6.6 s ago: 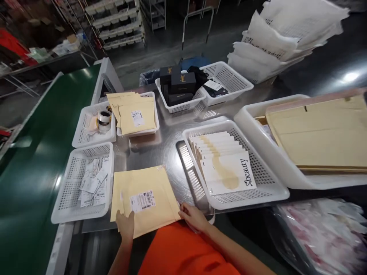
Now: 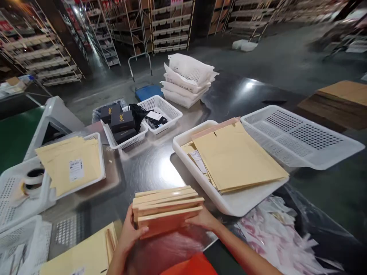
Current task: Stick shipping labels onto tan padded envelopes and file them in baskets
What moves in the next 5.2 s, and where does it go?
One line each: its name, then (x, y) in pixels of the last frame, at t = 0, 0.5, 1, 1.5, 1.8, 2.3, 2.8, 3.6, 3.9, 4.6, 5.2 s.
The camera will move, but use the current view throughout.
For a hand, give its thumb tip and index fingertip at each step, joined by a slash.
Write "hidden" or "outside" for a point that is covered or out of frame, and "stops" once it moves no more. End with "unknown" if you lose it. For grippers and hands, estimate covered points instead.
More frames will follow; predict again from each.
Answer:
tan padded envelope with label: (77, 260) (77, 260) (77, 260) (77, 260) (77, 260) outside outside outside outside outside outside
stack of flat beige packets: (167, 209) (167, 212) (160, 208) stops
flat beige packet: hidden hidden hidden hidden hidden (161, 207) (130, 250) outside hidden hidden hidden
left hand: (146, 227)/(137, 205) (153, 228)/(144, 206) (143, 226)/(134, 216) (129, 266)/(126, 253) outside outside outside outside outside outside/(102, 269) outside/(114, 257)
right hand: (184, 221)/(179, 205) (186, 221)/(181, 199) (191, 211)/(189, 208) (277, 249)/(272, 242) (222, 242)/(217, 237) (175, 206)/(181, 202) (146, 259)/(154, 245) outside unknown

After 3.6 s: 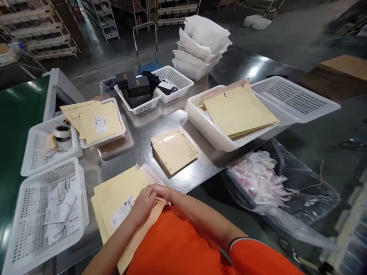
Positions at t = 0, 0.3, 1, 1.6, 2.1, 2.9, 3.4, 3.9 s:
tan padded envelope with label: (133, 214) (135, 196) (130, 199) (128, 198) (128, 199) (132, 195) (106, 124) (106, 124)
tan padded envelope with label: hidden hidden hidden hidden hidden hidden (128, 201) (122, 206)
flat beige packet: (175, 150) (175, 150) (175, 150) (175, 150) (175, 150) (175, 150) (175, 150) (176, 163)
pale pink adhesive backing strips: hidden hidden hidden (184, 190) (162, 173) (190, 185) (207, 157) (202, 176)
left hand: (155, 199)/(156, 200) (142, 206)/(143, 192) (138, 205)/(134, 190) (143, 201)/(142, 184) (145, 201)/(139, 185) (111, 195)/(112, 191) (134, 187)/(136, 188) (138, 206)/(144, 196)

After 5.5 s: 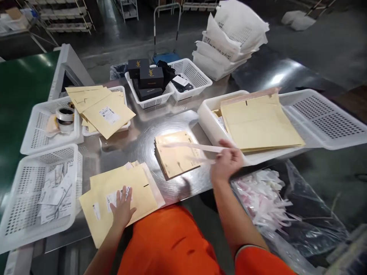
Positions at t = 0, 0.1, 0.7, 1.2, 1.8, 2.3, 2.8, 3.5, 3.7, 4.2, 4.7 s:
tan padded envelope with label: (129, 197) (129, 198) (123, 198) (125, 199) (126, 200) (96, 118) (96, 112) stops
tan padded envelope with label: hidden hidden hidden hidden hidden (120, 202) (115, 201) (116, 209) (121, 212) (126, 195) (128, 199)
flat beige packet: (178, 153) (178, 153) (178, 153) (178, 153) (178, 153) (178, 153) (186, 162) (159, 185) (162, 181) (149, 189) hidden
pale pink adhesive backing strips: (198, 149) (218, 155) (174, 173) (156, 180) (177, 195) (179, 187) (220, 186) (185, 195) (185, 193) (173, 199) (185, 187)
left hand: (131, 206)/(131, 189) (131, 206)/(131, 189) (131, 207)/(141, 187) (132, 201)/(138, 186) (110, 204)/(107, 202) (108, 160)/(112, 158) (134, 205)/(141, 193) (142, 200)/(145, 201) (143, 199)/(146, 200) (148, 195)/(150, 197) (133, 210)/(131, 192)
right hand: (213, 155)/(205, 156) (224, 154)/(219, 157) (149, 196)/(151, 198) (141, 177)/(142, 179) (154, 209)/(156, 211) (180, 160)/(180, 161) (195, 161)/(197, 158) (169, 182)/(164, 178) (171, 178)/(166, 176) (151, 191)/(149, 192) (162, 203)/(160, 197)

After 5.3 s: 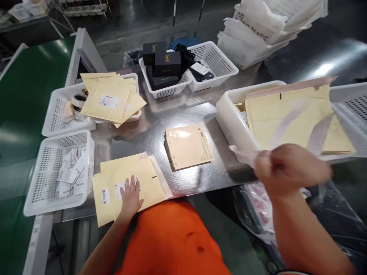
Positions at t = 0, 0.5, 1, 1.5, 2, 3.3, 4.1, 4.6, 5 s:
tan padded envelope with label: (135, 188) (134, 189) (135, 187) (132, 186) (113, 144) (112, 147) stops
tan padded envelope with label: hidden hidden hidden hidden (126, 196) (124, 188) (127, 197) (133, 189) (133, 189)
flat beige packet: (189, 146) (189, 146) (189, 146) (189, 146) (189, 146) (171, 178) hidden hidden hidden
pale pink adhesive backing strips: (284, 130) (192, 179) (165, 160) (189, 192) (190, 193) (197, 201) (196, 187) (195, 180) (188, 175)
left hand: (139, 197)/(139, 180) (145, 195)/(147, 177) (145, 194)/(145, 175) (124, 189)/(112, 184) (94, 157)/(99, 152) (148, 188)/(150, 189) (161, 186)/(162, 187) (141, 194)/(139, 178) (139, 199)/(139, 182)
right hand: (251, 143)/(245, 152) (162, 185)/(163, 188) (146, 155)/(147, 157) (160, 194)/(161, 195) (194, 166)/(189, 163) (182, 181)/(177, 174) unknown

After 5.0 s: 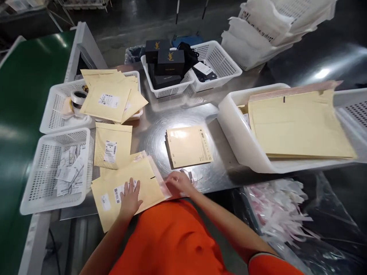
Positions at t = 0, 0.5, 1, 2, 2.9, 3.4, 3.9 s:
tan padded envelope with label: (133, 189) (132, 189) (130, 187) (134, 191) (115, 144) (116, 140) (116, 140)
flat beige packet: (189, 146) (189, 146) (189, 146) (189, 146) (189, 146) (188, 146) (183, 159)
pale pink adhesive backing strips: (189, 177) (190, 185) (181, 184) (183, 183) (174, 182) (202, 167) (192, 189)
left hand: (138, 199)/(139, 181) (147, 193)/(149, 176) (147, 191)/(143, 175) (115, 191)/(111, 189) (114, 156)/(116, 155) (135, 175)/(137, 173) (143, 189)/(147, 188)
right hand: (167, 184)/(167, 186) (166, 184)/(168, 183) (151, 189)/(154, 188) (162, 189)/(161, 188) (172, 164)/(173, 166) (201, 150)/(208, 150) (196, 169)/(196, 165)

